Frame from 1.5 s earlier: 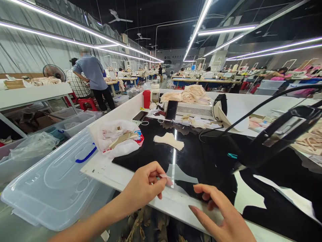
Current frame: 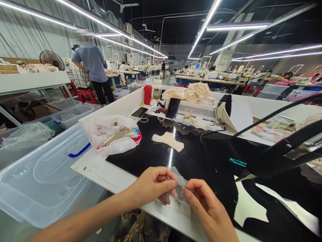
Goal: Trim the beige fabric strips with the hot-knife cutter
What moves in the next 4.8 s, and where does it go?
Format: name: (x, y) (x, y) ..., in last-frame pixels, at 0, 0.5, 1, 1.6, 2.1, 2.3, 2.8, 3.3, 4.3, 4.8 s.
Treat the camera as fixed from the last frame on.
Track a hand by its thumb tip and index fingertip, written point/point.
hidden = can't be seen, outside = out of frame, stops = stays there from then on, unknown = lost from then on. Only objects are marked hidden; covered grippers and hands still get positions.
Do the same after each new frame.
translucent tape strip: (180, 192) (174, 175) (173, 176) (173, 177) hidden hidden hidden hidden hidden hidden
gray translucent shaped fabric piece: (178, 176) (175, 173) (173, 175) (173, 176) (174, 170) (174, 169) (178, 179) (185, 188) stops
black hot-knife cutter: (284, 150) (284, 150) (284, 150) (284, 150) (284, 150) (284, 150) (284, 150) (262, 149) (232, 147) (226, 145)
left hand: (181, 184)/(176, 187) (172, 175)/(171, 169) (170, 175)/(165, 178) (167, 175)/(164, 178) (176, 182)/(175, 182) (177, 181)/(176, 181) (180, 186)/(176, 181) (185, 197)/(180, 191) stops
right hand: (186, 189)/(183, 192) (182, 175)/(177, 175) (179, 175)/(174, 176) (178, 175)/(174, 175) (178, 176)/(173, 174) (178, 176)/(173, 173) (190, 177)/(185, 171) unknown

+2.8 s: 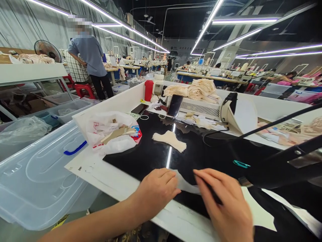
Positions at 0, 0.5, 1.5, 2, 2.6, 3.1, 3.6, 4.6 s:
gray translucent shaped fabric piece: (180, 182) (188, 191) (188, 192) (187, 192) (187, 192) (185, 186) (183, 181) (178, 180)
black hot-knife cutter: (289, 161) (270, 157) (243, 150) (236, 148) (230, 147) (278, 159) (294, 173) (293, 179)
left hand: (182, 189)/(177, 183) (188, 201)/(182, 194) (188, 199)/(184, 194) (188, 199)/(183, 193) (187, 199)/(183, 193) (184, 195)/(182, 187) (201, 205)/(199, 197) (200, 207)/(200, 200)

